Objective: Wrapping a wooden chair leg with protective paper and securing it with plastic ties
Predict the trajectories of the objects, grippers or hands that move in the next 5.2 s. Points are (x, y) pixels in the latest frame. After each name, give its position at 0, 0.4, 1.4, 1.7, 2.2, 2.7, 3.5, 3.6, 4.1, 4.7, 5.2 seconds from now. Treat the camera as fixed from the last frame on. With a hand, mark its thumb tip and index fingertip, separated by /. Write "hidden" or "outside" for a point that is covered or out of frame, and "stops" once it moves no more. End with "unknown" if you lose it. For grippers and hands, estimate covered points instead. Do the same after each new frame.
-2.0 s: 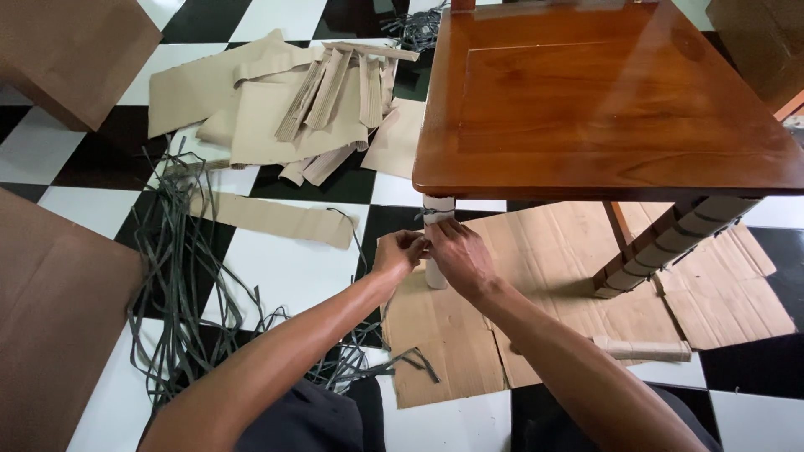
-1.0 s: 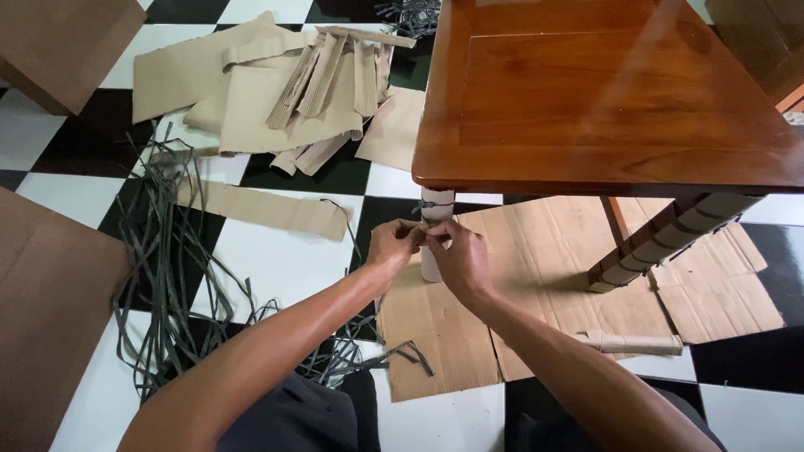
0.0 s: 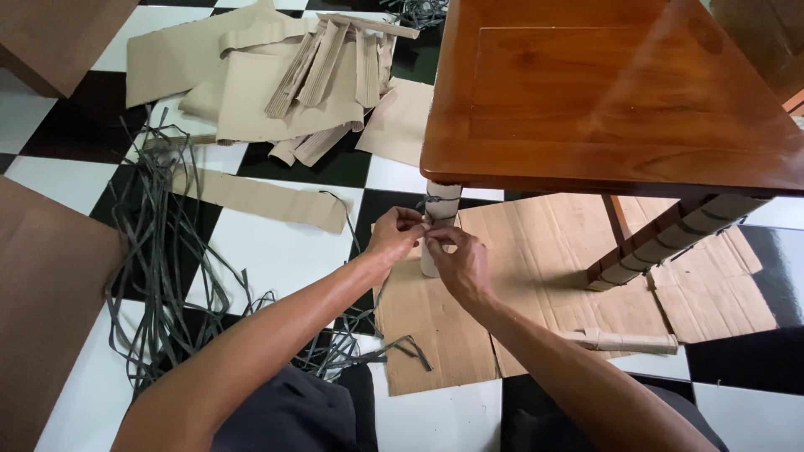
dark plastic tie: hidden hidden hidden hidden hidden hidden hidden hidden hidden (349, 320) (425, 314)
left hand: (424, 229)/(418, 218) (423, 228)/(418, 219) (421, 233)/(417, 216) (413, 225)/(408, 212) (411, 213)/(407, 202) (365, 250)/(361, 235) (342, 246)/(341, 236) (345, 246)/(344, 235) (330, 253)/(331, 247) (351, 318)/(344, 310) (410, 294)/(422, 275)
right hand: (430, 241)/(428, 236) (447, 235)/(441, 228) (434, 231)/(436, 234) (436, 230)/(438, 232) (449, 230)/(448, 229) (464, 258)/(470, 253) unknown

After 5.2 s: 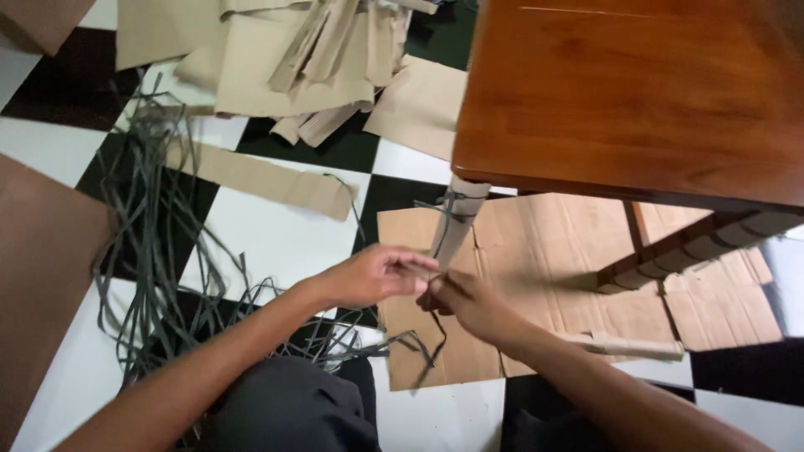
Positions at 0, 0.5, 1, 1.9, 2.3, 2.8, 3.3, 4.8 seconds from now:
dark plastic tie: (433, 308) (474, 256) (506, 267) (470, 208) (436, 212) (433, 215) (435, 215) (450, 239)
left hand: (419, 287)/(430, 266) (464, 270)/(479, 246) (429, 266)/(437, 245) (419, 207)/(417, 208) (396, 236)/(395, 237) (401, 244)/(401, 247) (406, 243)/(400, 246) (463, 269)/(445, 278)
right hand: (433, 285)/(430, 297) (464, 254)/(463, 261) (511, 217)/(500, 219) (476, 206)/(470, 213) (489, 222)/(481, 220) (483, 239)/(470, 237) (471, 245)/(469, 248) (455, 239)/(456, 246)

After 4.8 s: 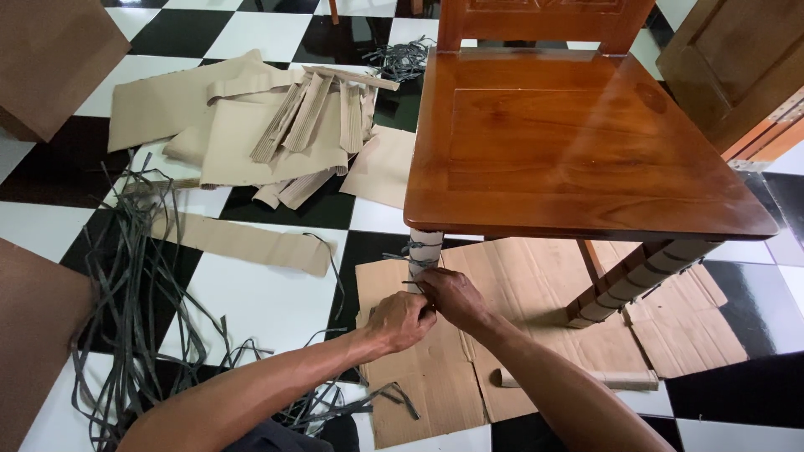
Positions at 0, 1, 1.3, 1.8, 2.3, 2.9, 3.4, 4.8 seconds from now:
left hand: (433, 312)/(418, 322) (404, 291)/(401, 287) (410, 298)/(404, 299) (403, 305)/(401, 297) (398, 285)/(407, 279) (409, 289)/(414, 283) (408, 288)/(408, 283) (405, 266)/(403, 269)
right hand: (424, 285)/(425, 292) (422, 289)/(418, 291) (421, 288)/(419, 287) (422, 291)/(423, 287) (423, 288)/(426, 287) (419, 290)/(418, 288) (420, 286)/(419, 286) (445, 299)/(441, 298)

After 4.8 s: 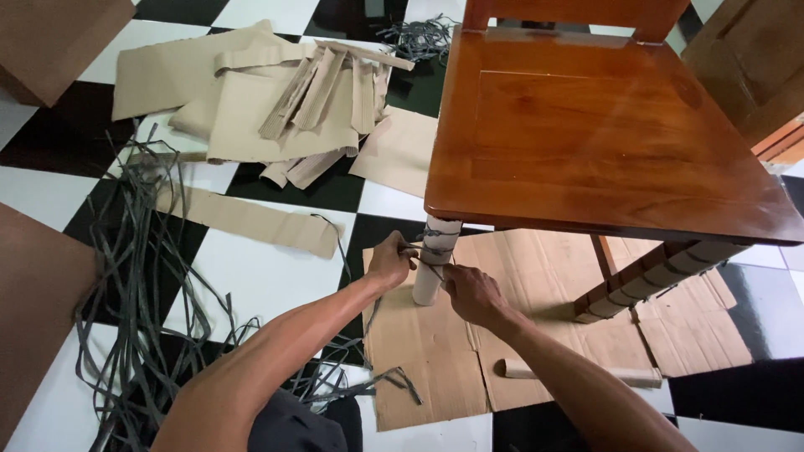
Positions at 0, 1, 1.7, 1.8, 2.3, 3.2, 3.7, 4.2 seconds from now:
left hand: (411, 249)/(410, 252) (413, 266)/(415, 262) (416, 269)/(419, 266) (417, 270)/(420, 267) (413, 267)/(415, 268) (414, 267)/(415, 261) (419, 269)/(418, 264) (419, 266)/(423, 264)
right hand: (451, 284)/(447, 283) (431, 277)/(427, 272) (429, 266)/(426, 264) (426, 265)/(427, 265) (426, 264)/(423, 266) (426, 265)/(424, 265) stops

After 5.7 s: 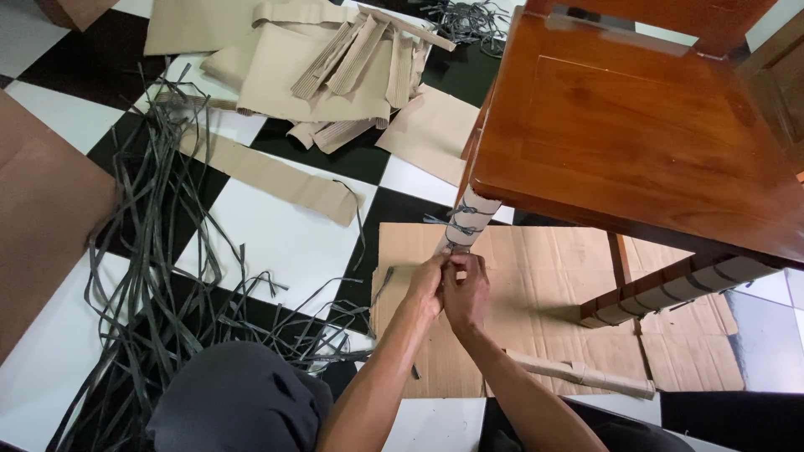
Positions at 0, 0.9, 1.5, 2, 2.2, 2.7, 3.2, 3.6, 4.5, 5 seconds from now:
left hand: (450, 248)/(456, 255) (451, 259)/(452, 255) (436, 251)/(436, 245) (437, 248)/(440, 245) (439, 251)/(441, 246) (446, 254)/(446, 245) (450, 257)/(450, 246) (454, 254)/(451, 255) (449, 262)/(451, 252) (428, 252)/(427, 246)

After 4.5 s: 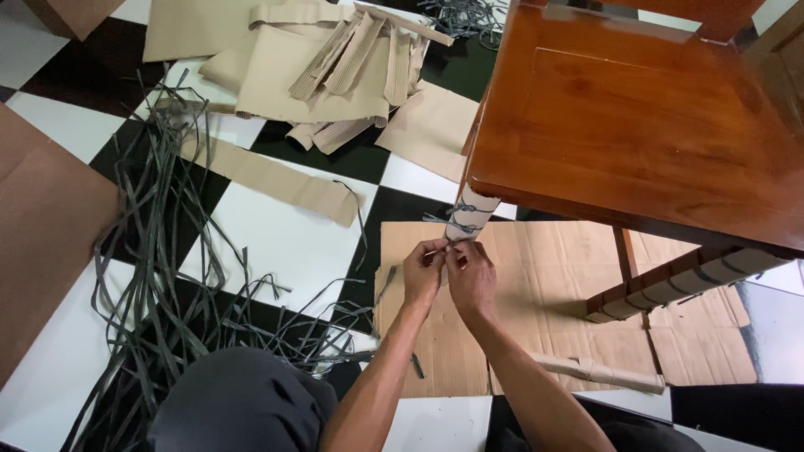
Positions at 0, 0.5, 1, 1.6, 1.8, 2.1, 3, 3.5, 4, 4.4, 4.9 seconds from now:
left hand: (446, 254)/(448, 245) (425, 245)/(424, 240) (433, 241)/(430, 237) (442, 249)/(439, 242) (435, 243)/(435, 233) (443, 233)/(444, 237) (434, 227)/(432, 232) (435, 224)/(433, 230) (450, 238)/(446, 235) (449, 241)/(449, 240) (454, 243)/(454, 246)
right hand: (451, 250)/(453, 254) (457, 255)/(456, 247) (451, 254)/(454, 248) (452, 247)/(450, 245) (456, 248)/(448, 243) (454, 248)/(447, 244) (466, 250)/(460, 256) (462, 259)/(459, 258) (469, 254)/(462, 253) (467, 253)/(459, 254) (452, 254)/(453, 257)

